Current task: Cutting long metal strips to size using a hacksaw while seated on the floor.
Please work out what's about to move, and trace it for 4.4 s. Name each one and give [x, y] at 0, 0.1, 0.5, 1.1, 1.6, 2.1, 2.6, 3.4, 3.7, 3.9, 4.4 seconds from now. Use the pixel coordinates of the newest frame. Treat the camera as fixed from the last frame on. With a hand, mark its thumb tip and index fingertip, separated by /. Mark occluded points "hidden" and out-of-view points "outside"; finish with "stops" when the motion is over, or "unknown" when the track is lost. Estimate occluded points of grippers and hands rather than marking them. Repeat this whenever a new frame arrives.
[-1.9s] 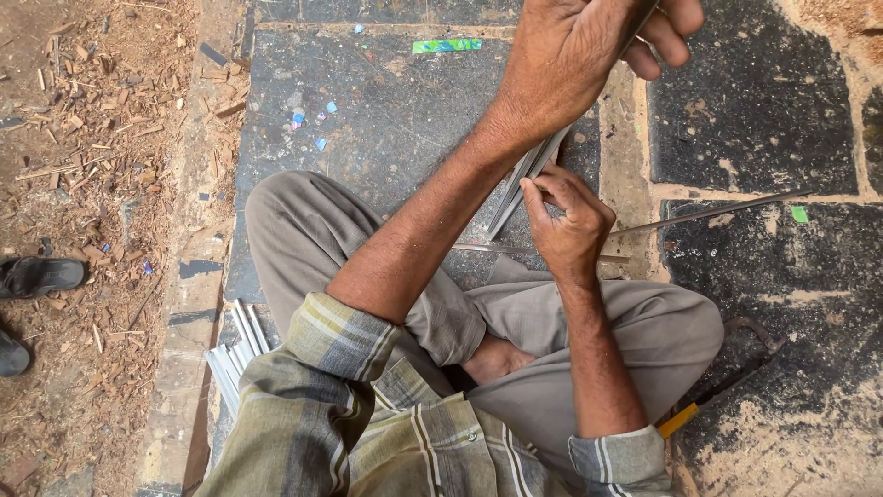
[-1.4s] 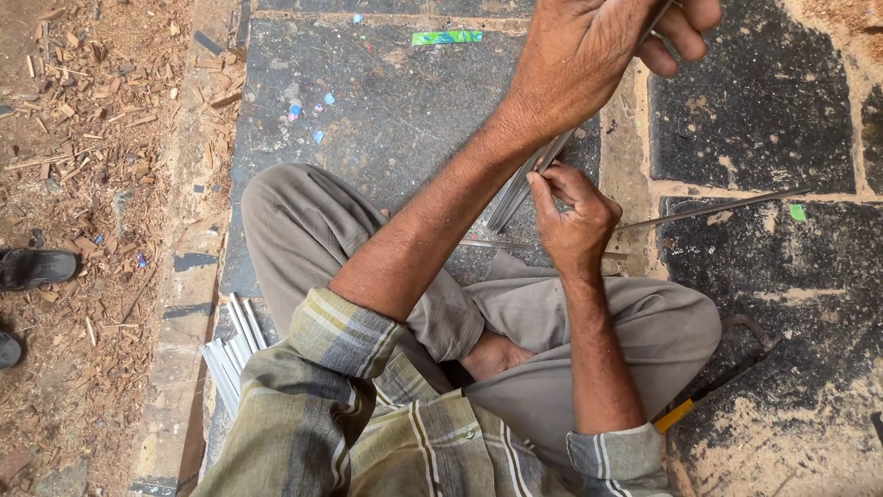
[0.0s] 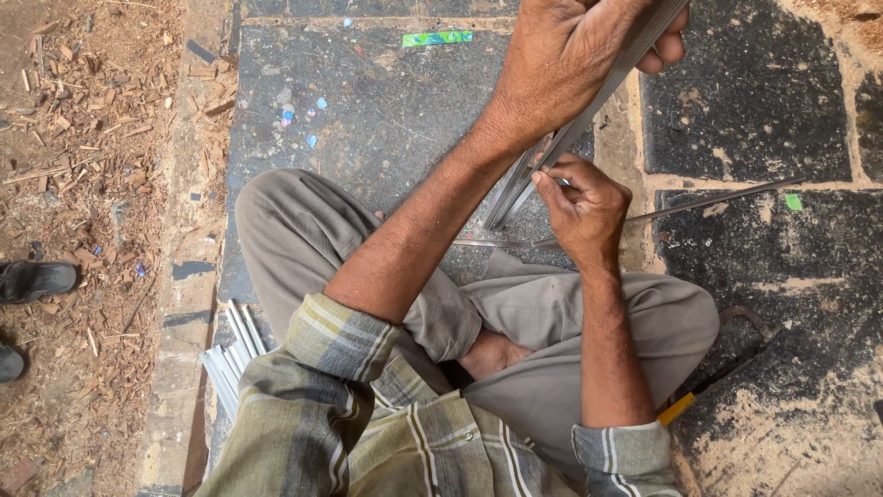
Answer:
long aluminium strips: [621, 69] [622, 68] [623, 64] [629, 65] [631, 70] [613, 62] [615, 64] [581, 2] [581, 32] [546, 40] outside
left hand: outside/[685, 1] outside/[685, 7] outside outside/[677, 5] outside outside/[676, 4] [634, 1]/[682, 10] [574, 19]/[588, 73] [575, 55]/[585, 92] [542, 55]/[549, 101] outside
right hand: [538, 177]/[547, 174] [537, 175]/[546, 171] [539, 173]/[556, 148] [534, 178]/[546, 152] [536, 176]/[546, 153] [530, 179]/[544, 149] [531, 173]/[541, 150] [505, 189]/[511, 174] [507, 186]/[512, 171] [499, 180]/[505, 163] [516, 194]/[516, 186]

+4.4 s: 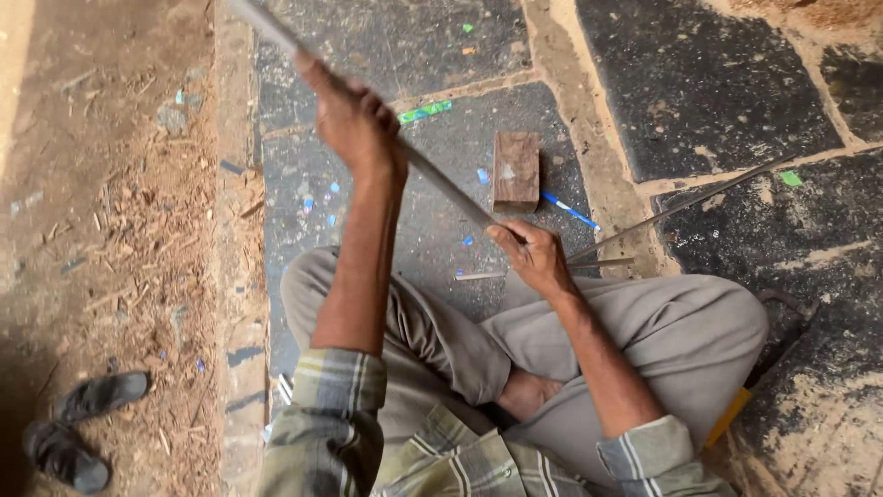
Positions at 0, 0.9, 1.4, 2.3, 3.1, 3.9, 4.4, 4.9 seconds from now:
long aluminium strips: [345, 99] [355, 225] [372, 227] [372, 212] [381, 209] stops
blue and white tape measure: hidden hidden hidden hidden hidden [519, 237] [488, 215] [414, 208]
left hand: [307, 68]/[357, 98] [396, 225]/[402, 226] [388, 216]/[390, 214] [374, 209]/[386, 227] [485, 256]/[481, 247] [522, 231]/[536, 215] [497, 234]/[498, 214] [431, 194]/[434, 195]
right hand: [493, 230]/[495, 223] [537, 221]/[554, 217] [702, 294]/[702, 292] [685, 438]/[682, 422] [659, 320]/[682, 302] [543, 242]/[540, 210] [545, 219]/[545, 204] [656, 176]/[654, 192]

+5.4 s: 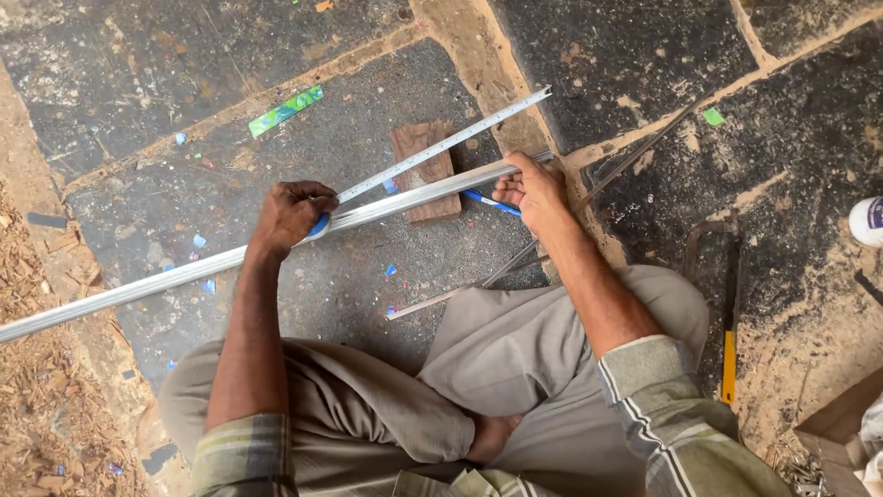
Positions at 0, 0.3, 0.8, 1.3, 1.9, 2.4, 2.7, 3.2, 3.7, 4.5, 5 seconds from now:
long aluminium strips: [262, 250] [260, 258] [263, 256] [260, 257] [266, 262] [283, 238] [288, 238] [265, 241] [264, 233] [258, 230] [229, 250]
blue and white tape measure: [316, 224] [308, 233] [306, 235] [304, 237] [315, 240] [328, 220] [330, 222] [348, 215] [342, 209] [352, 208] [358, 214]
blue and white pen: [494, 203] [494, 203] [494, 203] [494, 203] [494, 203] [494, 203] [494, 203] [494, 203] [494, 203] [455, 206] [386, 163]
left hand: [332, 203]/[336, 200] [327, 215]/[331, 207] [325, 219]/[330, 211] [326, 222]/[328, 214] [336, 225]/[339, 217] [337, 200]/[345, 195] [351, 203]/[350, 195] [359, 196]/[340, 192] [348, 192]/[338, 193] [356, 185]/[344, 182] [365, 189]/[350, 182]
right hand: [509, 153]/[509, 163] [507, 149]/[502, 154] [511, 155]/[503, 158] [508, 157]/[501, 160] [516, 163]/[510, 163] [527, 145]/[525, 141] [537, 133]/[534, 132] [543, 134]/[540, 133] [512, 163]/[518, 155] [462, 248]/[467, 245] [366, 187]/[365, 181]

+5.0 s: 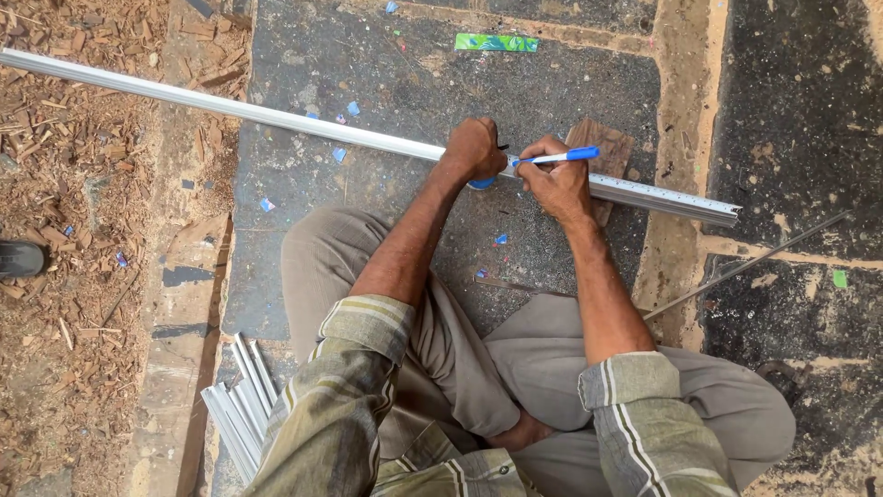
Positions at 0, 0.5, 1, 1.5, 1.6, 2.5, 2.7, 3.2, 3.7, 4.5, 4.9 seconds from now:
long aluminium strips: [362, 137] [362, 137] [365, 139] [366, 137] [368, 139] [455, 146] [427, 156] [456, 160] [428, 146] [469, 150] [411, 151]
blue and white tape measure: [481, 178] [484, 179] [484, 180] [481, 176] [482, 177] [468, 248] [469, 266] stops
blue and white pen: [559, 157] [547, 159] [549, 158] [549, 199] [548, 203] [558, 191] [554, 198] [568, 209] [707, 256] hidden hidden
hacksaw with yellow and black blade: [774, 463] [774, 463] [774, 463] [774, 463] [774, 463] [774, 463] [774, 463] [774, 463] [774, 463] [719, 434] [737, 390]
left hand: [500, 159]/[488, 143] [505, 161]/[491, 141] [504, 162]/[492, 145] [500, 157]/[487, 146] [501, 156]/[489, 146] [511, 253]/[508, 229] [510, 230]/[498, 215] [502, 170]/[478, 170] [516, 161]/[505, 155] [530, 157]/[525, 150] [529, 166]/[519, 164]
right hand: [521, 165]/[524, 159] [517, 167]/[519, 160] [518, 169]/[519, 163] [537, 188]/[541, 178] [543, 184]/[542, 177] [568, 180]/[562, 164] [561, 190]/[556, 171] [572, 193]/[570, 180] [699, 237]/[720, 227] [669, 490]/[685, 490] outside

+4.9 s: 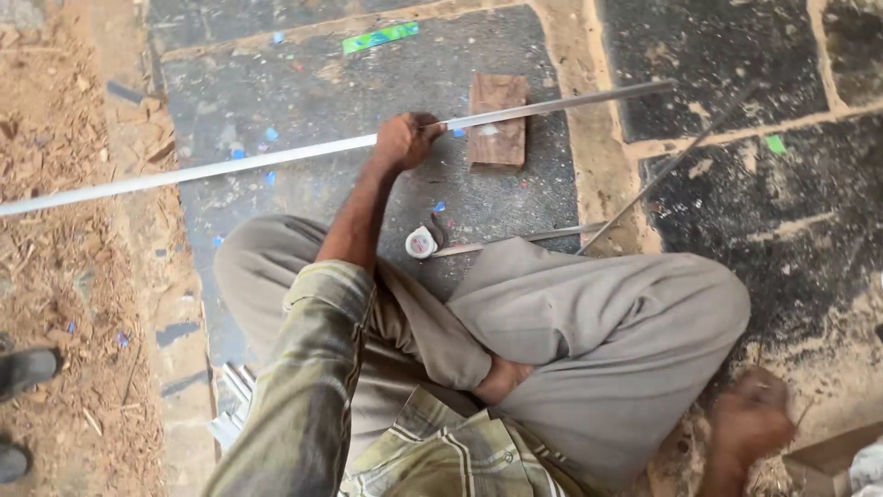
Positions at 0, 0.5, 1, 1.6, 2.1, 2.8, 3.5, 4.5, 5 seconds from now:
long aluminium strips: [331, 148] [322, 142] [316, 144] [322, 142] [340, 136] [357, 133] [369, 130] [335, 129] [361, 140]
hacksaw with yellow and black blade: [695, 267] [640, 126] [456, 144] [451, 142] [454, 136] [451, 108] [459, 126] [584, 288] [632, 331]
left hand: [443, 125]/[437, 127] [447, 130]/[444, 115] [440, 131]/[437, 112] [444, 119]/[440, 117] [446, 115]/[442, 115] [447, 117]/[444, 113] [449, 116]/[446, 110] [446, 107]/[441, 103] [451, 101]/[440, 77]
right hand: [753, 374]/[758, 375] [632, 207]/[621, 210] [470, 204]/[472, 216] [464, 212]/[470, 218] [461, 214]/[464, 216] [452, 180]/[458, 186] [457, 196]/[462, 205] [589, 401]/[577, 399] [637, 465]/[624, 440]

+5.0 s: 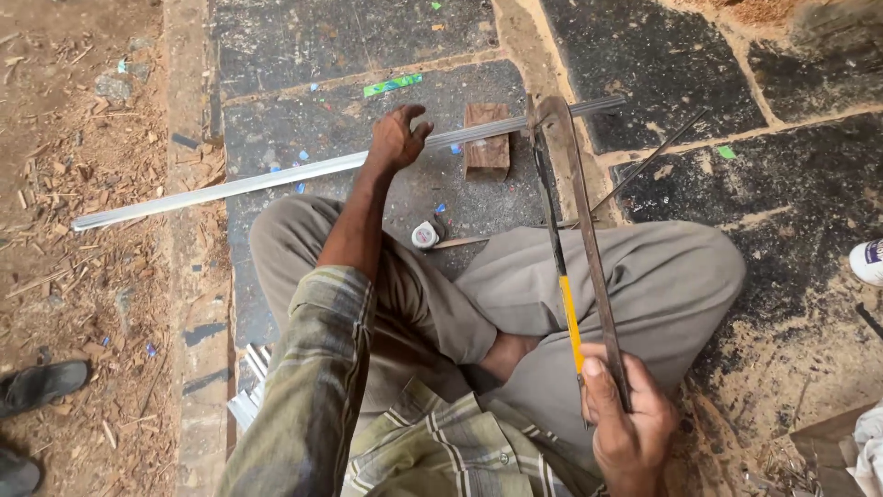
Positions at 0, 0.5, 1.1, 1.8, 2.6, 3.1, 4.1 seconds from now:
long aluminium strips: [359, 159] [353, 152] [380, 154] [358, 172] [352, 180] [346, 180] [365, 172]
hacksaw with yellow and black blade: [574, 248] [622, 196] [593, 238] [529, 224] [433, 112] [442, 120] [445, 127]
left hand: [429, 124]/[421, 110] [404, 125]/[398, 129] [430, 146]/[422, 133] [437, 158]/[433, 148] [438, 159]/[434, 155] [441, 147]/[438, 149] [441, 142]/[432, 158]
right hand: [593, 364]/[584, 352] [658, 321]/[635, 287] [613, 362]/[601, 340] [570, 334]/[559, 317] [454, 147]/[448, 164] [468, 156]/[460, 178] [474, 169]/[467, 184]

